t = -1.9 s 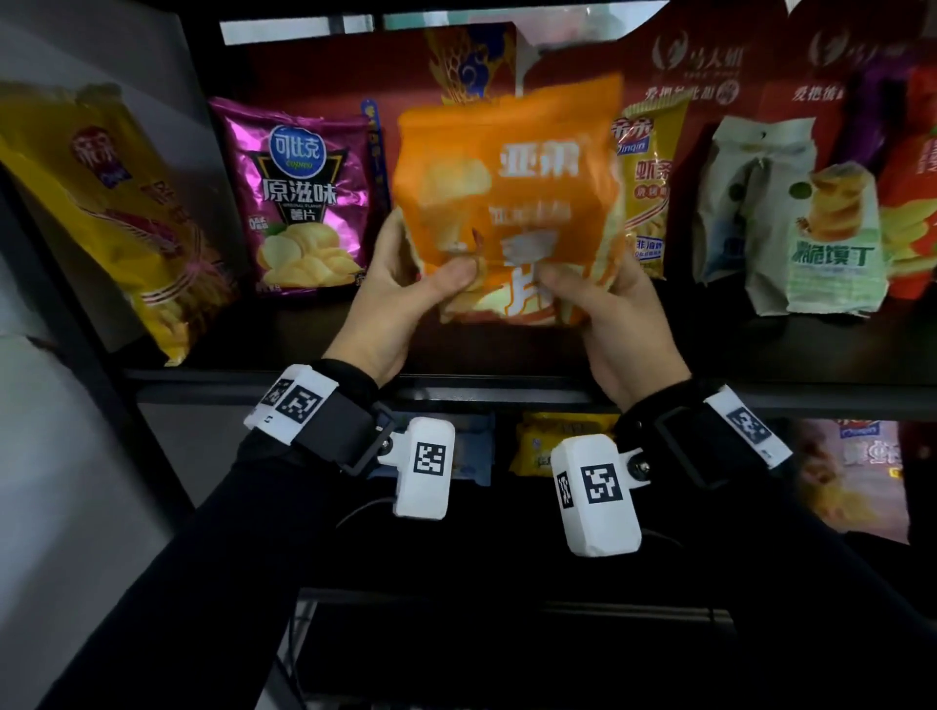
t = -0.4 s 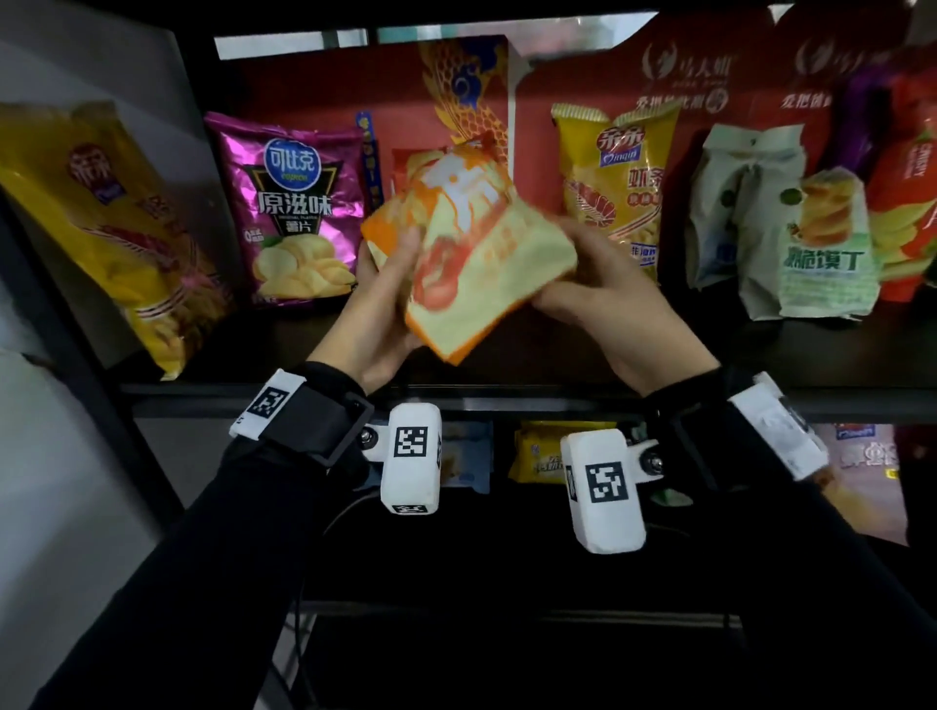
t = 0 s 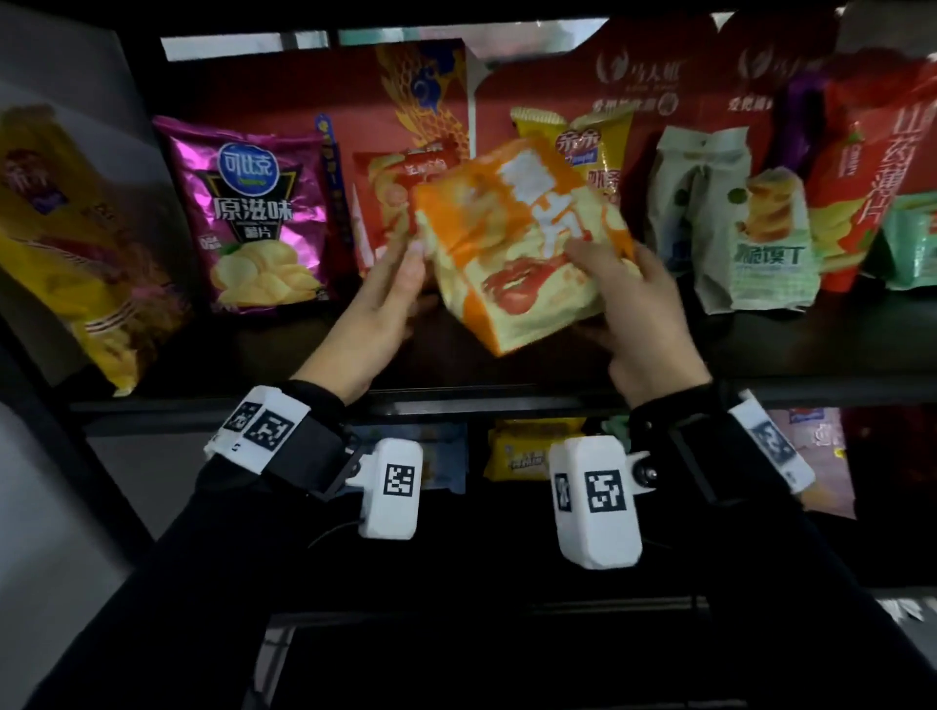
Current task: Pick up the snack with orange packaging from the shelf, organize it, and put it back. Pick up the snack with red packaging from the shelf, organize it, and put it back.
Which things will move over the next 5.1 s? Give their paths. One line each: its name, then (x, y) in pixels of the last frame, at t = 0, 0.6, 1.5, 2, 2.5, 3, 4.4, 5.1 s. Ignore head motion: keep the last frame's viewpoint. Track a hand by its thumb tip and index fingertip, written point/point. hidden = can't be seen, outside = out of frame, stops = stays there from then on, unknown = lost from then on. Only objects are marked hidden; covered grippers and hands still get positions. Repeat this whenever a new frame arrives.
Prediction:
orange chip bag: (520, 242) (651, 268) (656, 280) stops
red tomato chip bag: (395, 198) (395, 198) (416, 212) (418, 199) (420, 279) (411, 276) (415, 289) (405, 244)
left hand: (427, 247)/(427, 238) (468, 340)/(480, 348) (419, 233)/(402, 228) (420, 210)/(406, 215) (422, 286)/(400, 251) (429, 296)/(411, 260) (411, 254)/(411, 213) (406, 239)/(359, 183)
right hand: (572, 239)/(587, 226) (608, 302)/(620, 271) (473, 332)/(476, 334) (472, 335)/(475, 337) (466, 297)/(473, 268) (457, 302)/(476, 253) (485, 236)/(464, 209) (501, 160)/(516, 142)

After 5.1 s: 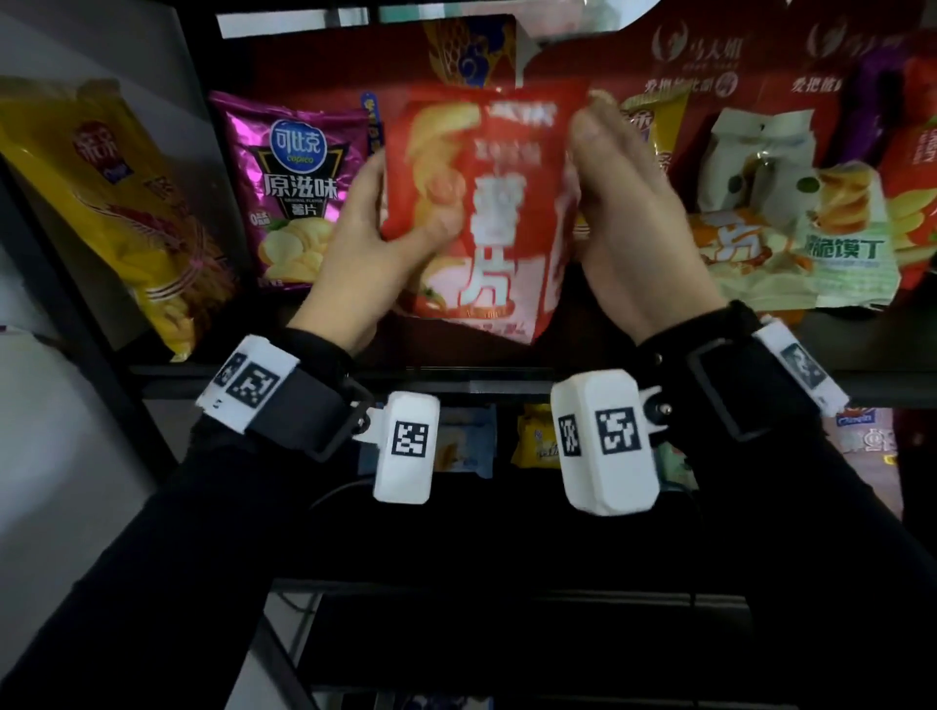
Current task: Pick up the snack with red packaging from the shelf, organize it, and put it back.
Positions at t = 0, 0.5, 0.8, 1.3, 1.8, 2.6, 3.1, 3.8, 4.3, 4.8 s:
red tomato chip bag: (480, 212) (465, 266) (493, 268) (480, 281) (491, 291) (496, 266) (490, 224) (481, 216) (481, 252) (507, 232)
left hand: (458, 218)/(411, 160) (451, 251)/(399, 208) (500, 311)/(423, 175) (456, 264)/(449, 226) (442, 237)/(459, 216) (450, 291)/(408, 202) (491, 277)/(468, 217) (464, 198)/(439, 174) (488, 297)/(454, 244) (473, 241)/(447, 221)
right hand: (562, 136)/(574, 120) (524, 211)/(523, 204) (538, 225)/(564, 192) (525, 255)/(525, 217) (542, 232)/(528, 207) (539, 251)/(528, 232) (491, 268)/(500, 221) (487, 235)/(521, 183) (484, 264)/(498, 234) (511, 266)/(529, 227)

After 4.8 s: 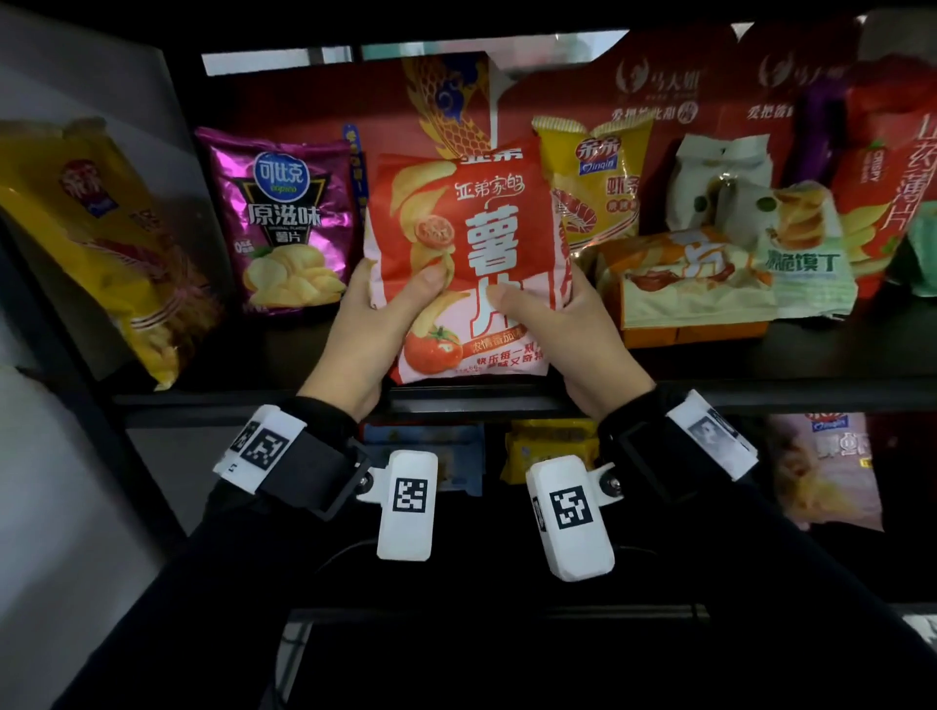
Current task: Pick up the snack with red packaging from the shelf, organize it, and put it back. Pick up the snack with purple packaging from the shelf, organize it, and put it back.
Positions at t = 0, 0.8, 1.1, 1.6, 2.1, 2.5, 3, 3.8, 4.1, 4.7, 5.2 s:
orange chip bag: (682, 284) (682, 284) (682, 284) (682, 284) (682, 284) (690, 287) (644, 184) (463, 236) (466, 234) (477, 236) (478, 234)
red tomato chip bag: (466, 266) (447, 160) (456, 200) (457, 220) (468, 151) stops
left hand: (450, 266)/(425, 247) (464, 203)/(399, 167) (469, 230)/(403, 207) (449, 245)/(427, 238) (564, 218)/(522, 231) (689, 263)/(633, 295) (615, 191)/(622, 204) (468, 266)/(452, 245) (475, 258)/(461, 241) (467, 261)/(482, 252) (299, 214)/(288, 203)
right hand: (487, 289)/(503, 251) (509, 349)/(508, 321) (511, 356)/(509, 347) (514, 355)/(513, 359) (546, 366)/(538, 370) (600, 411)/(586, 377) (586, 392)/(571, 367) (552, 352)/(547, 362) (554, 353)/(548, 363) (554, 354)/(548, 364) (537, 359)/(533, 368)

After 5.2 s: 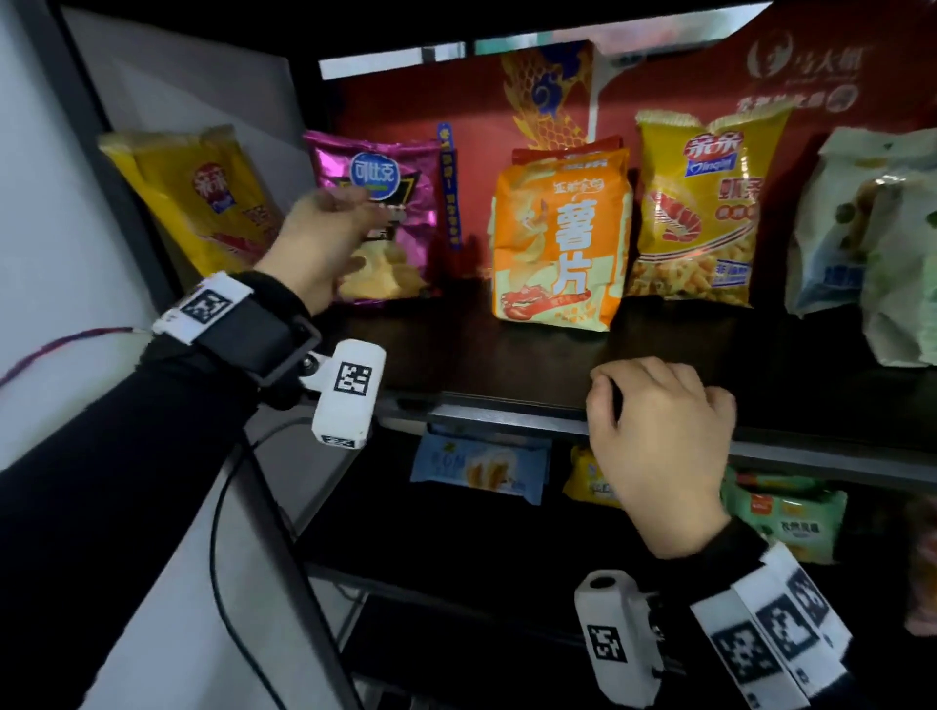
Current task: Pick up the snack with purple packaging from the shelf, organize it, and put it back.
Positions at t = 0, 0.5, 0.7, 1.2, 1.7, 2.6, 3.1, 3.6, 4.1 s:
purple Copico chip bag: (379, 217) (382, 213) (394, 215) (358, 213) (345, 244) (374, 248) (369, 245) (477, 197) (827, 312)
left hand: (386, 212)/(378, 201) (377, 253)/(324, 243) (386, 272)/(356, 267) (350, 297)/(353, 265) (322, 256)/(343, 242) (362, 249)/(382, 261) (359, 284)/(347, 263) (439, 274)/(438, 231) (450, 285)/(455, 270)
right hand: (607, 380)/(603, 389) (465, 357)/(474, 361) (467, 358)/(475, 363) (398, 293)/(410, 283) (411, 300)/(413, 298) (432, 250)/(423, 264) (457, 293)/(479, 260) (520, 284)/(563, 279) (779, 360)/(819, 314)

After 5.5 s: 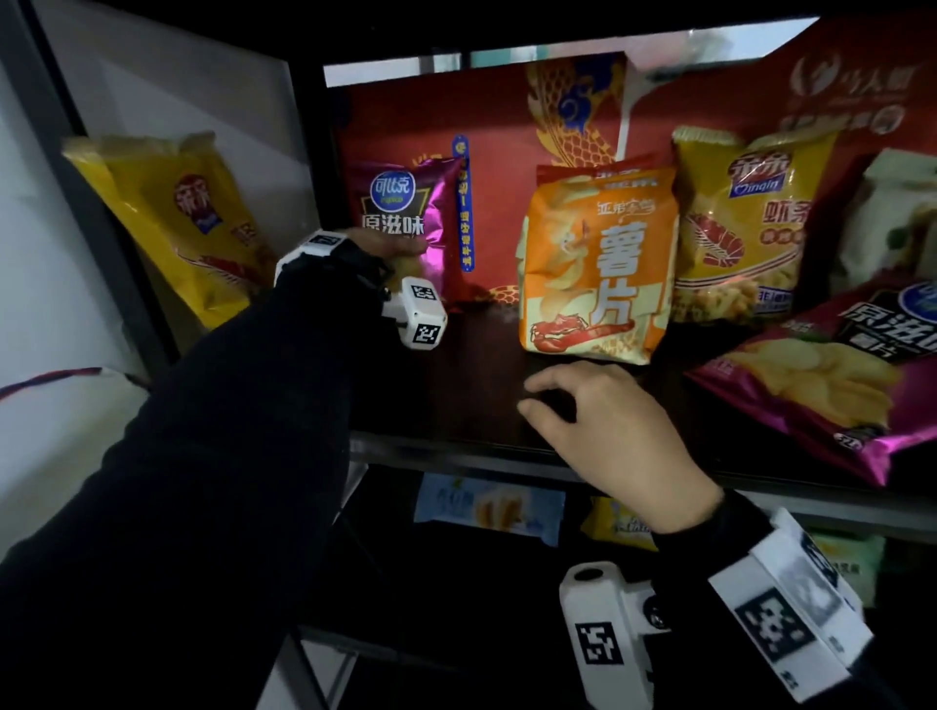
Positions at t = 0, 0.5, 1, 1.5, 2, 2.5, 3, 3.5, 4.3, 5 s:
purple Copico chip bag: (401, 230) (394, 207) (416, 310) (457, 301) (432, 320) (446, 268) (419, 232) (415, 284) (441, 332) (450, 328)
left hand: (437, 248)/(407, 256) (435, 197)/(392, 207) (380, 271)/(403, 281) (439, 374)/(400, 294) (405, 365)/(390, 338) (415, 332)/(366, 230) (428, 354)/(354, 220) (435, 381)/(426, 314) (413, 332)/(389, 264) (368, 237)/(401, 256)
right hand: (517, 396)/(520, 377) (510, 399)/(526, 363) (437, 375)/(452, 344) (448, 369)/(482, 289) (455, 383)/(472, 319) (485, 333)/(516, 343) (502, 311)/(489, 292) (466, 388)/(464, 309) (472, 301)/(478, 251) (520, 235)/(483, 235)

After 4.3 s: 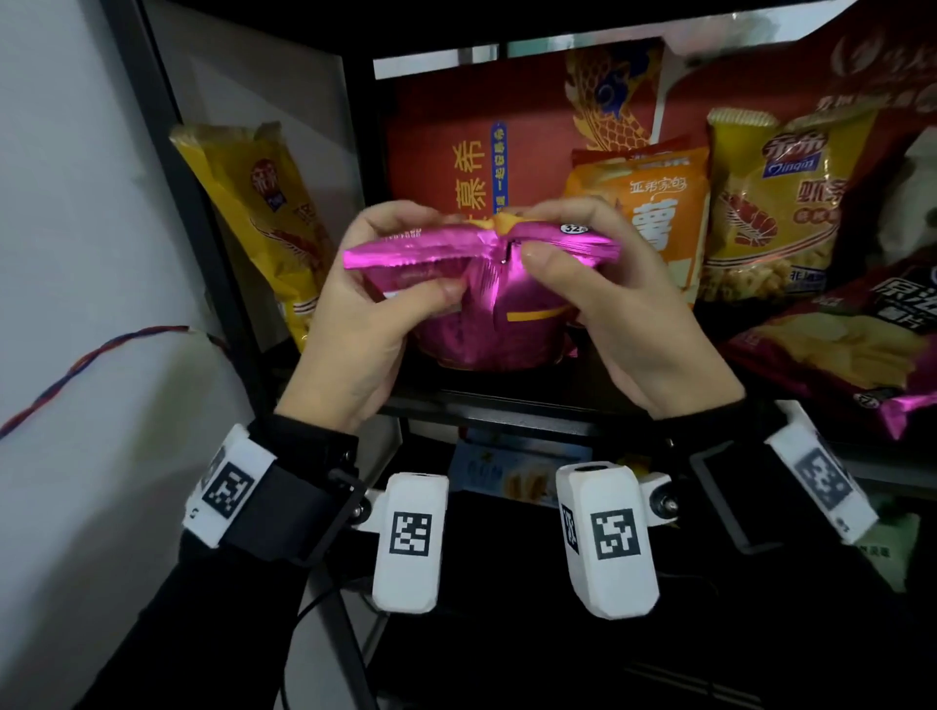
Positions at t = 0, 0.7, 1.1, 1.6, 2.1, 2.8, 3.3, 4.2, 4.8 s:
purple Copico chip bag: (486, 288) (492, 290) (509, 291) (484, 270) (469, 248) (466, 178) (475, 228) (466, 213) (467, 220)
left hand: (461, 292)/(442, 230) (423, 208)/(449, 226) (415, 216)/(474, 223) (449, 358)/(398, 247) (460, 306)/(446, 261) (476, 182)/(452, 203) (493, 248)/(421, 203) (481, 224)/(431, 196) (345, 284)/(250, 265)
right hand: (514, 260)/(521, 216) (558, 205)/(524, 207) (589, 208)/(561, 223) (518, 323)/(542, 250) (477, 340)/(494, 281) (587, 349)/(589, 329) (587, 346)/(584, 333) (582, 356)/(584, 344) (583, 356)/(582, 358)

